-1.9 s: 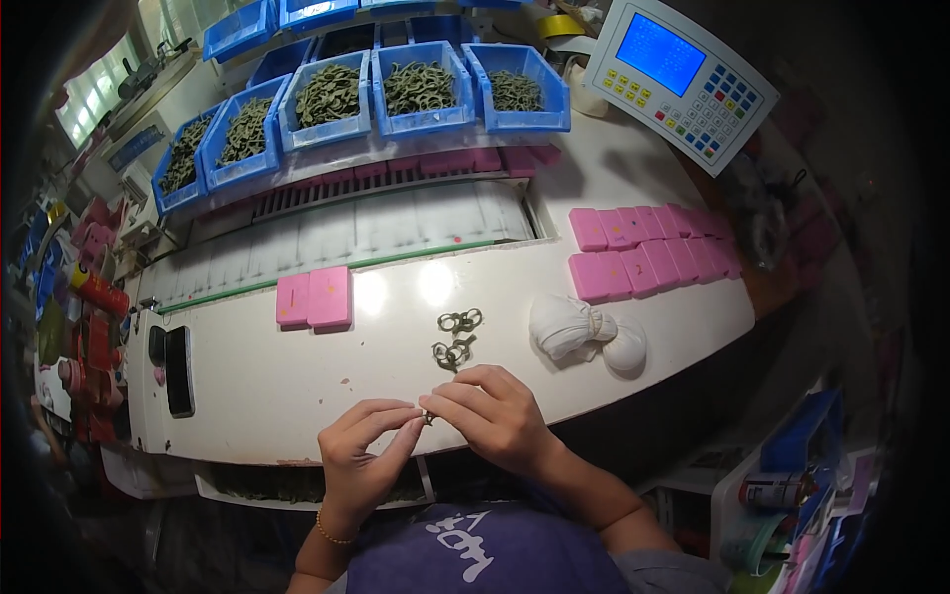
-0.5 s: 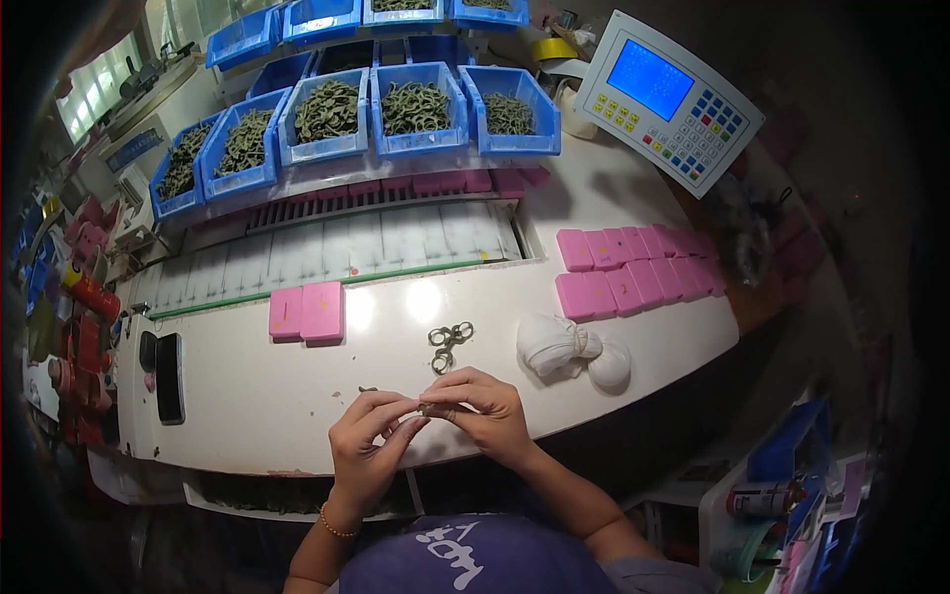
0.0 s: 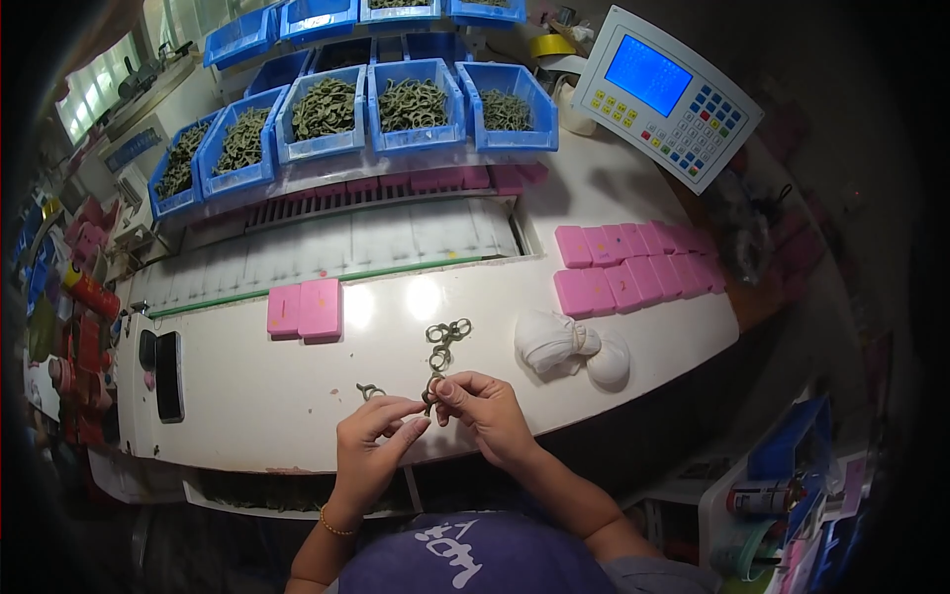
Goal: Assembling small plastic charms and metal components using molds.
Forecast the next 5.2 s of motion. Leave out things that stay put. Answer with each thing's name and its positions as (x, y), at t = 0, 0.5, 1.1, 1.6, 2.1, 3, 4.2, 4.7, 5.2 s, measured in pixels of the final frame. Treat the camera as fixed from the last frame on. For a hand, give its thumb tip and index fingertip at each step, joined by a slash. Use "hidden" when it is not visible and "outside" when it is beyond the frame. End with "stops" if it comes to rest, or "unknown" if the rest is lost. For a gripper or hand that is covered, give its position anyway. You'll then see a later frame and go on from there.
olive green wax ring: (433, 392) (437, 392) (435, 394) (441, 414) (435, 391) (417, 420) (365, 393) hidden hidden
olive green wax ring: (439, 356) (439, 356) (439, 356) (439, 356) (439, 356) (439, 356) (438, 361) (412, 375) (419, 397)
left hand: (422, 423)/(420, 405) (425, 422)/(426, 407) (421, 418)/(419, 415) (417, 430)/(419, 425) (371, 460)/(365, 469) (411, 430)/(410, 408) (357, 398)/(359, 386) (398, 403)/(396, 381) (418, 407)/(417, 384)
right hand: (443, 386)/(429, 389) (449, 386)/(436, 387) (436, 402)/(426, 400) (432, 421)/(427, 414) (441, 395)/(428, 409) (440, 424)/(423, 403) (464, 370)/(451, 348) (427, 383)/(421, 365) (428, 401)/(420, 386)

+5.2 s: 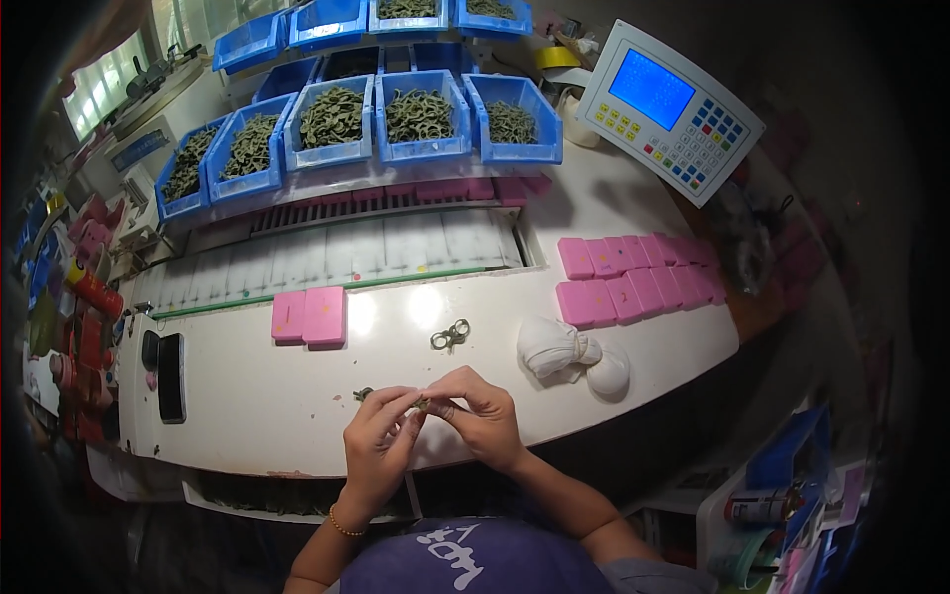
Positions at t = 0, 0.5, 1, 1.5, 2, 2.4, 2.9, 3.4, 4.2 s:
olive green wax ring: (422, 404) (411, 412) (433, 391) (435, 392) (430, 398) (430, 404) (441, 391) (437, 389) (429, 401)
left hand: (420, 414)/(419, 391) (420, 432)/(410, 398) (417, 425)/(416, 402) (421, 422)/(419, 403) (415, 424)/(412, 419) (411, 426)/(409, 425) (412, 422)/(424, 421) (395, 447)/(402, 461) (412, 429)/(421, 429)
right hand: (430, 409)/(422, 394) (429, 412)/(423, 398) (440, 400)/(432, 389) (441, 402)/(433, 392) (435, 411)/(426, 399) (434, 417)/(423, 408) (445, 401)/(431, 403) (446, 388)/(431, 397) (444, 404)/(425, 406)

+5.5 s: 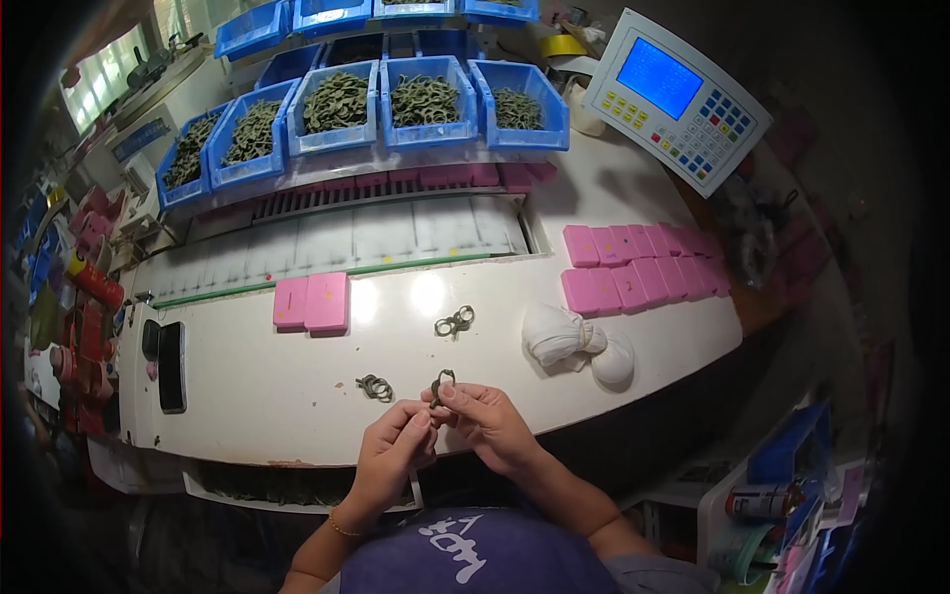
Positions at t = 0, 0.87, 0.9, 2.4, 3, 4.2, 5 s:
olive green wax ring: (442, 386) (423, 404) (417, 397) (396, 373) stops
olive green wax ring: (463, 316) (463, 316) (463, 316) (432, 403) (423, 397) (437, 401) (442, 387)
left hand: (422, 414)/(444, 418) (420, 432)/(429, 442) (426, 443)/(434, 454) (421, 412)/(423, 405) (421, 406)/(418, 405) (418, 409)/(426, 399) (421, 408)/(419, 405)
right hand: (447, 390)/(424, 398) (420, 410)/(415, 407) (415, 406)/(411, 401) (446, 407)/(442, 398) (443, 410)/(436, 397) stops

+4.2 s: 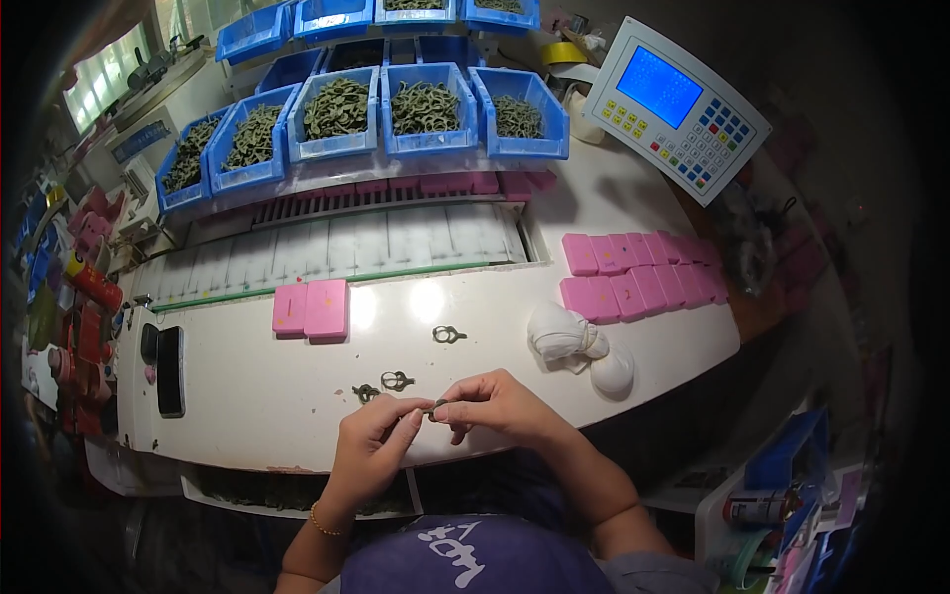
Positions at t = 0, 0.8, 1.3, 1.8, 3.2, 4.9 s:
olive green wax ring: (436, 408) (441, 394) (437, 404) (431, 392) (414, 437) (421, 439)
left hand: (418, 416)/(426, 407) (420, 415)/(419, 413) (417, 417)/(422, 418) (397, 479)/(395, 481) (409, 441)/(412, 436) (419, 446)/(420, 440)
right hand: (440, 411)/(433, 417) (436, 415)/(423, 404) (434, 422)/(428, 405) (441, 401)/(439, 386) (430, 440)/(438, 416) (432, 444)/(434, 419)

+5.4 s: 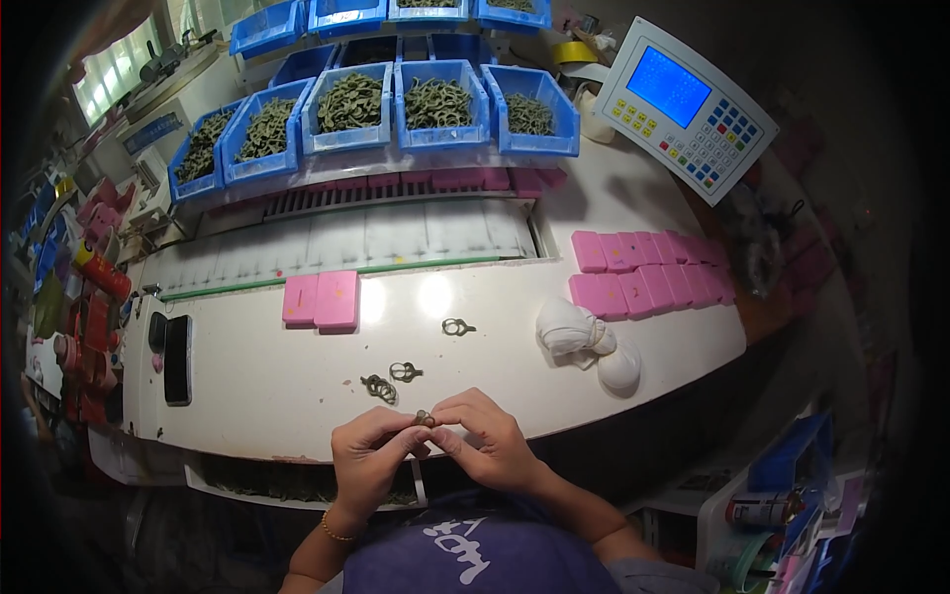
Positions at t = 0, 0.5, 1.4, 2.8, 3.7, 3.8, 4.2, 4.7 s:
right hand: (434, 435)/(432, 426) (435, 412)/(413, 426) (438, 426)/(445, 394) (444, 422)/(443, 393) stops

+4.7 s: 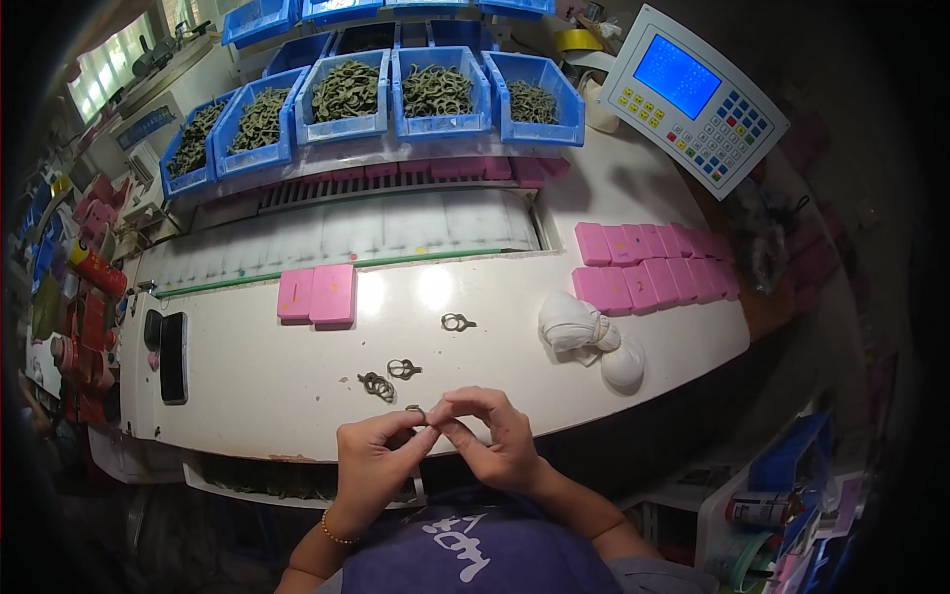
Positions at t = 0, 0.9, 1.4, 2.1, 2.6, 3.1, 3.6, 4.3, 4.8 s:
olive green wax ring: (417, 413) (376, 379) (378, 373) (386, 370) stops
olive green wax ring: (456, 322) (455, 323) (465, 344) (461, 382) (455, 391) (441, 399) (438, 406) (451, 381) (449, 378)
left hand: (430, 428)/(427, 422) (379, 384)/(381, 386) (380, 387)/(376, 381) (416, 402)/(418, 386) (422, 405)/(421, 382) (433, 411)/(426, 375) (433, 420)/(431, 391) (436, 413)/(437, 394) (430, 406)/(431, 391)
right hand: (445, 428)/(449, 395) (462, 334)/(467, 316) (471, 349)/(465, 339) (469, 382)/(470, 371) (464, 391)/(465, 378) (454, 400)/(456, 389) (452, 404)/(449, 394) (460, 387)/(447, 380) (451, 387)/(437, 384)

